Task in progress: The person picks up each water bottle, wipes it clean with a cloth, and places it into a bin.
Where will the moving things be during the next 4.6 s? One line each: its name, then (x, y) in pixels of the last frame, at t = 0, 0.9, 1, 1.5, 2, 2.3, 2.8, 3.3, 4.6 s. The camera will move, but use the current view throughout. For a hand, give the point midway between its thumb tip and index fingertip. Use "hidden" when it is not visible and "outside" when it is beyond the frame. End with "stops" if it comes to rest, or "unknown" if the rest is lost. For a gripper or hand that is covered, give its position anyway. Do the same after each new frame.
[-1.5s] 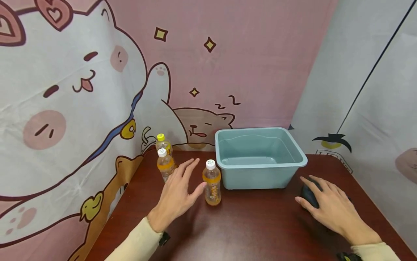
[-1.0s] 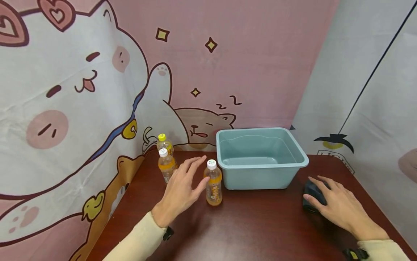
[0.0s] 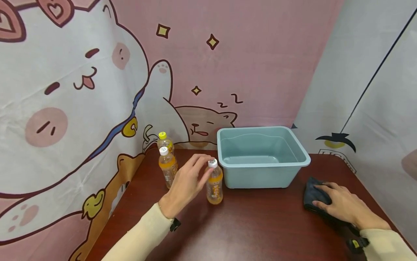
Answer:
orange drink bottle with white cap: (214, 183) (215, 183) (215, 183) (215, 184) (217, 187) (217, 188) (218, 190) (218, 191) (221, 193)
dark gray and pink cloth: (320, 197) (323, 196) (324, 196) (323, 197) (322, 198) (320, 197) (318, 199) (316, 205) (287, 222)
left hand: (218, 166) (218, 167) (218, 167) (219, 168) (220, 171) (220, 173) (222, 174) (222, 174) (225, 176)
right hand: (319, 195) (322, 197) (323, 196) (323, 196) (323, 196) (323, 194) (323, 195) (319, 197) (272, 197)

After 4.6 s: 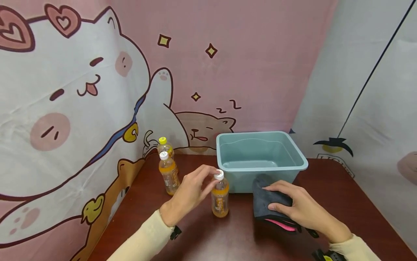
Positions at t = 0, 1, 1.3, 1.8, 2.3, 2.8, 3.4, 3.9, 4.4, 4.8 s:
dark gray and pink cloth: (274, 205) (241, 200) (241, 200) (242, 202) (245, 211) (247, 221) (246, 217) (244, 207) (240, 200) (240, 202)
right hand: (270, 199) (238, 188) (237, 188) (238, 191) (239, 202) (241, 215) (239, 207) (240, 194) (235, 186) (236, 188)

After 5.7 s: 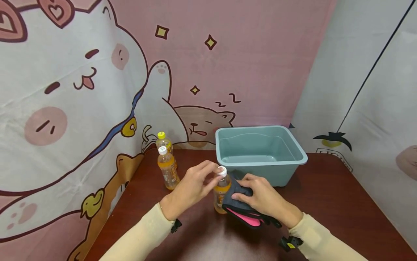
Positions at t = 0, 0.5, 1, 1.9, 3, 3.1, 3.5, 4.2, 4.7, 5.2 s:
dark gray and pink cloth: (242, 202) (244, 211) (245, 218) (242, 204) (238, 195) (238, 195) (239, 195) (241, 197) (241, 199) (243, 207)
right hand: (237, 191) (237, 202) (238, 208) (236, 192) (234, 180) (234, 180) (234, 181) (236, 183) (237, 186) (238, 194)

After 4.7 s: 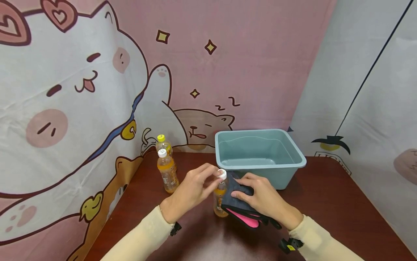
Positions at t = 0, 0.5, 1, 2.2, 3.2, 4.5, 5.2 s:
dark gray and pink cloth: (241, 202) (243, 210) (245, 219) (242, 201) (239, 198) (243, 207) (244, 221)
right hand: (237, 188) (237, 196) (238, 209) (236, 186) (234, 184) (238, 195) (237, 210)

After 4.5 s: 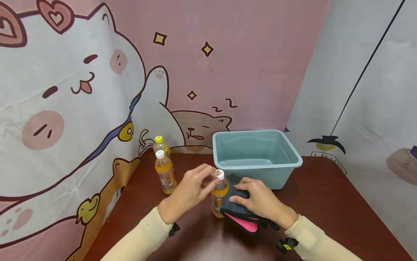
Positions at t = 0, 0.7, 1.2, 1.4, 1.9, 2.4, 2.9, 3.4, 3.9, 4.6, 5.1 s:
dark gray and pink cloth: (240, 207) (242, 221) (242, 220) (242, 217) (240, 206) (237, 197) (239, 201) (242, 213) (243, 221) (241, 201) (238, 197)
right hand: (235, 195) (235, 210) (235, 208) (235, 204) (234, 191) (231, 183) (234, 187) (235, 199) (236, 211) (235, 187) (232, 183)

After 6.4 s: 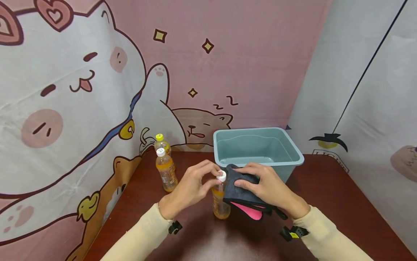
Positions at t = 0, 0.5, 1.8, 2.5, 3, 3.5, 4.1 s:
dark gray and pink cloth: (244, 191) (241, 192) (246, 204) (247, 218) (246, 213) (246, 202) (241, 194)
right hand: (239, 178) (233, 180) (237, 193) (237, 209) (236, 202) (237, 191) (233, 182)

